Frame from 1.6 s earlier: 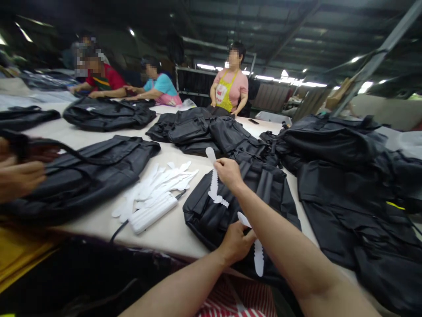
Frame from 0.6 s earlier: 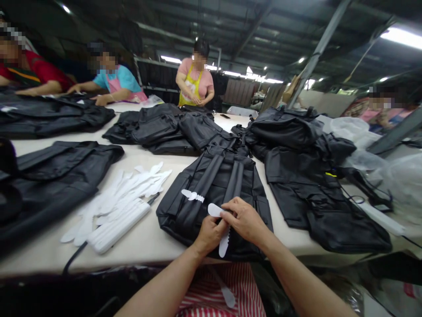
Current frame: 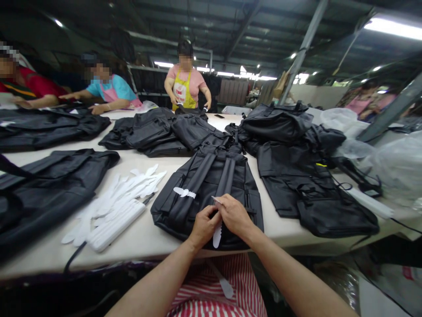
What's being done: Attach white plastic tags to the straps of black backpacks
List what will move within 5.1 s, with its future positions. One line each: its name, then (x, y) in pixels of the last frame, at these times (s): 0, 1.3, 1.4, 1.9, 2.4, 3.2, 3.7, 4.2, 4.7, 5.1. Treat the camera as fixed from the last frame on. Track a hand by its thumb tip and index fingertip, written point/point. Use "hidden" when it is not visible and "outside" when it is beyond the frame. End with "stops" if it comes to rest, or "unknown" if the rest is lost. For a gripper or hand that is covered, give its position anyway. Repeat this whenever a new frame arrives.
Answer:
white plastic tag: (218, 222) (226, 204) (227, 204) (213, 199) (212, 201) (227, 208) (228, 213) (224, 213) (228, 216) (232, 212)
left hand: (221, 211)/(224, 209) (223, 203)/(220, 201) (223, 204)/(222, 204) (221, 203)/(221, 204) (221, 204)/(223, 208) (212, 200)/(217, 202) (215, 201)/(220, 202) (215, 197)/(218, 200) (221, 198)/(222, 201) (221, 202)/(222, 207)
right hand: (218, 201)/(214, 206) (225, 205)/(219, 205) (225, 206)/(220, 206) (229, 206)/(224, 208) (227, 204)/(225, 207) (238, 210)/(225, 200) (228, 199)/(224, 196) (226, 198)/(221, 194) (227, 199)/(221, 191) (233, 202)/(229, 197)

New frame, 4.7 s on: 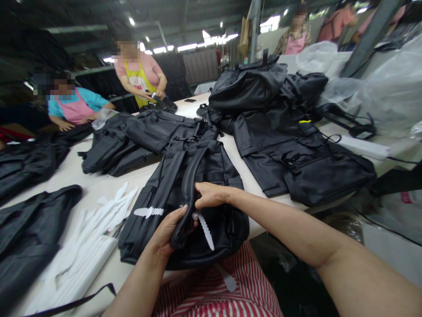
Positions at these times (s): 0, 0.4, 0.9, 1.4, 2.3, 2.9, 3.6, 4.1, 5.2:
black backpack: (185, 203) (186, 201) (181, 202) (179, 203) (173, 207) (171, 209) (177, 205) (181, 203) (184, 202)
white plastic tag: (203, 226) (208, 218) (202, 216) (202, 214) (196, 213) (194, 212) (189, 214) (192, 214) (193, 213)
left hand: (190, 208)/(192, 211) (193, 213)/(195, 218) (190, 213)/(194, 217) (191, 214)/(195, 217) (186, 214)/(189, 218) (188, 219)/(193, 221) (195, 223)/(198, 215) (184, 209)/(187, 215) (189, 216)/(190, 217)
right hand: (196, 208)/(189, 199) (208, 205)/(204, 200) (205, 217)/(206, 220) (205, 211)/(202, 214) (210, 222)/(198, 213) (201, 211)/(197, 216) (189, 211)/(190, 213) (190, 210)/(189, 213) (193, 209)/(193, 213)

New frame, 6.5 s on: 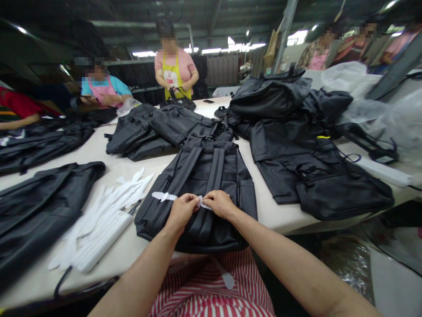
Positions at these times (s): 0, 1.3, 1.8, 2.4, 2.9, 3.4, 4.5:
right hand: (204, 201)/(202, 203) (202, 202)/(201, 198) (204, 199)/(202, 202) (208, 199)/(203, 194) (203, 197)/(209, 207) (208, 200)/(211, 207) (210, 200)/(214, 208)

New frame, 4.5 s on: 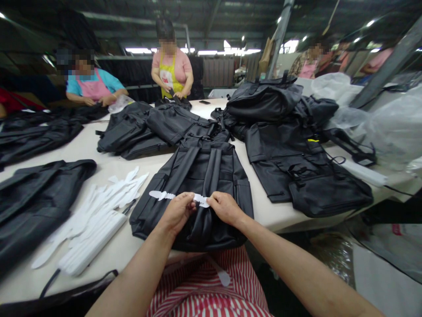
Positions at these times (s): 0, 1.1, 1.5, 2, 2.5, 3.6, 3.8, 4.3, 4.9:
black backpack: (194, 191) (195, 191) (194, 193) (194, 196) (198, 198) (199, 199) (205, 200) (201, 197) (203, 186)
white plastic tag: (200, 200) (204, 202) (203, 198) (206, 200) (208, 200) (210, 186) (214, 189) (219, 196) (219, 186)
left hand: (197, 195)/(195, 199) (205, 202)/(203, 201) (204, 200)/(201, 194) (204, 205)/(207, 202) (144, 205)/(139, 200) (169, 242)/(166, 210) (166, 239)/(161, 206) (185, 247)/(194, 237) (184, 223)/(189, 223)
right hand: (208, 199)/(212, 207) (212, 194)/(214, 189) (208, 194)/(217, 182) (211, 197)/(214, 186) (238, 193)/(248, 183) (234, 220)/(233, 214) (239, 220)/(237, 214) (255, 227)/(247, 212) (253, 217)/(244, 210)

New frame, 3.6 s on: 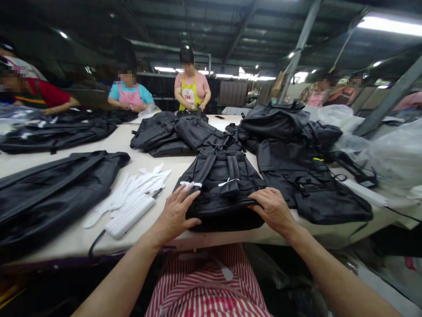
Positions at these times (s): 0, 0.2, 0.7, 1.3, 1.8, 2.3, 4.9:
black backpack: (220, 189) (223, 192) (217, 191) (218, 183) (221, 185) (215, 186) (78, 136)
white plastic tag: (228, 182) (229, 186) (227, 195) (227, 188) (236, 189) (231, 191) (92, 136)
left hand: (197, 217)/(198, 192) (195, 214)/(193, 188) (207, 225)/(214, 218) (207, 206)/(211, 207) (208, 202)/(209, 205) (210, 213)/(217, 202) unknown
right hand: (250, 205)/(249, 201) (254, 207)/(251, 203) (264, 218)/(258, 205) (263, 211)/(256, 204) (212, 226)/(207, 218) (217, 223)/(211, 218) (194, 148)/(196, 142)

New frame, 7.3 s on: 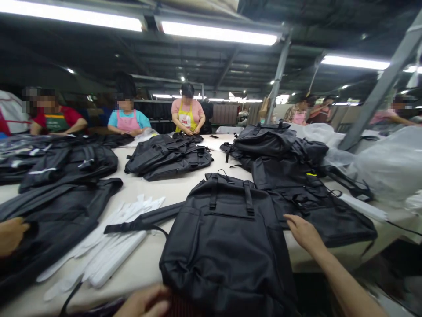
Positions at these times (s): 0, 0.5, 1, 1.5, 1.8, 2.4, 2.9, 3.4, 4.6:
black backpack: (228, 242) (222, 233) (216, 222) (218, 221) (204, 219) (209, 219) (221, 227) (222, 232) (214, 243)

